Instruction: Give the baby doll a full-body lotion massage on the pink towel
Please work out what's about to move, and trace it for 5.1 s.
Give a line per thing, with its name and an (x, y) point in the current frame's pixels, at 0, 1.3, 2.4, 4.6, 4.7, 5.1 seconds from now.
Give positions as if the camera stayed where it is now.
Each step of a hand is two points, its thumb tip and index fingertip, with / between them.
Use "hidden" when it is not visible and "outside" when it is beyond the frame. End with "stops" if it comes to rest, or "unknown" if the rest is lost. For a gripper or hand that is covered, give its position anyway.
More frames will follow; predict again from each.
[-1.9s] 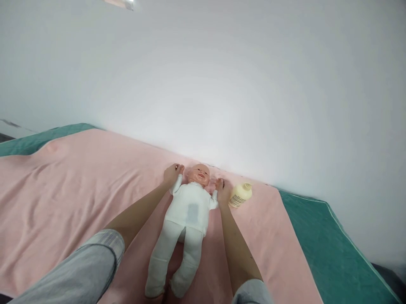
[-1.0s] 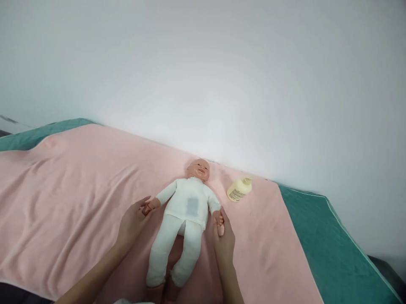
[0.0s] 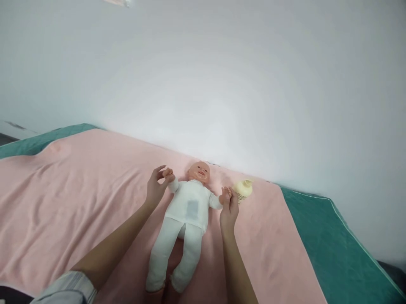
left hand: (171, 175)/(165, 166) (171, 178)/(167, 171) (152, 192)/(149, 180) (157, 218)/(158, 210) (157, 214)/(157, 205) (168, 177)/(170, 175)
right hand: (228, 193)/(228, 186) (218, 197)/(220, 190) (222, 222)/(228, 212) (209, 236)/(216, 224) (211, 233)/(217, 222) (227, 198)/(226, 191)

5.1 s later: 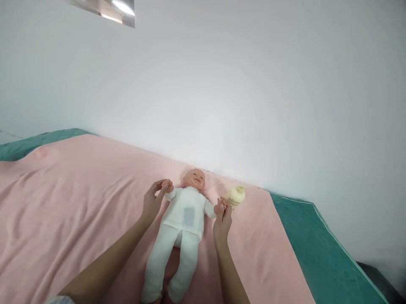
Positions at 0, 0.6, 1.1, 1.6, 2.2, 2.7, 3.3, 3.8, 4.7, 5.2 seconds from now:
left hand: (166, 184)/(167, 182) (181, 171)/(179, 180) (177, 171)/(178, 178) (164, 191)/(165, 185) (139, 209)/(137, 202) (139, 191)/(139, 191) (135, 191)/(139, 190) (138, 194)/(139, 191) (139, 195)/(139, 191) (136, 192)/(138, 188)
right hand: (223, 204)/(222, 197) (212, 184)/(210, 186) (216, 189)/(215, 186) (215, 214)/(219, 206) (222, 236)/(226, 230) (235, 224)/(234, 223) (238, 225)/(234, 224) (234, 226)/(233, 227) (232, 225)/(232, 227) (236, 226)/(234, 223)

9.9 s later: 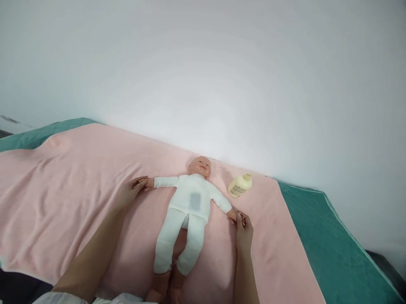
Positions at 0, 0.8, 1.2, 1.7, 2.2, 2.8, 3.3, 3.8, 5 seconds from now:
left hand: (146, 180)/(148, 176) (140, 203)/(137, 196) (143, 289)/(150, 272) (151, 296)/(157, 285) (151, 281)/(162, 253) (170, 215)/(176, 201) (168, 250)/(174, 229) (155, 298)/(166, 285) (144, 277)/(156, 267)
right hand: (239, 212)/(237, 212) (238, 214)/(237, 212) (238, 216)/(237, 213) (239, 215)/(238, 212) (235, 209)/(239, 203) (201, 212)/(196, 201) (216, 209)/(217, 198) unknown

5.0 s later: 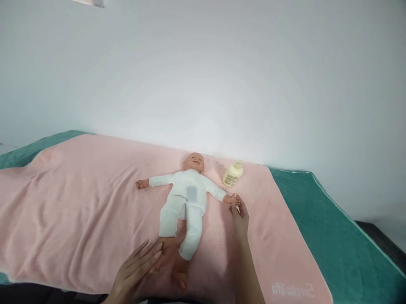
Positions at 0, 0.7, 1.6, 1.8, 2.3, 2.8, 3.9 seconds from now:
left hand: (150, 265)/(160, 254) (173, 226)/(176, 211) (160, 280)/(169, 266) (159, 277)/(168, 264) (166, 236)/(170, 221) (172, 237)/(178, 221) (155, 273)/(165, 256)

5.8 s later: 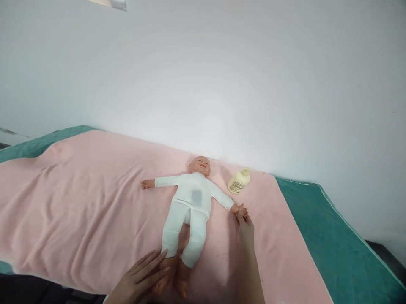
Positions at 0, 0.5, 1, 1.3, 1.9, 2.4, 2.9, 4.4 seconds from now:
left hand: (155, 281)/(168, 267) (159, 257)/(168, 234) (166, 229)/(171, 209) (155, 267)/(166, 237) (155, 291)/(163, 268) (152, 282)/(163, 259) (163, 232)/(168, 215) (150, 289)/(162, 278)

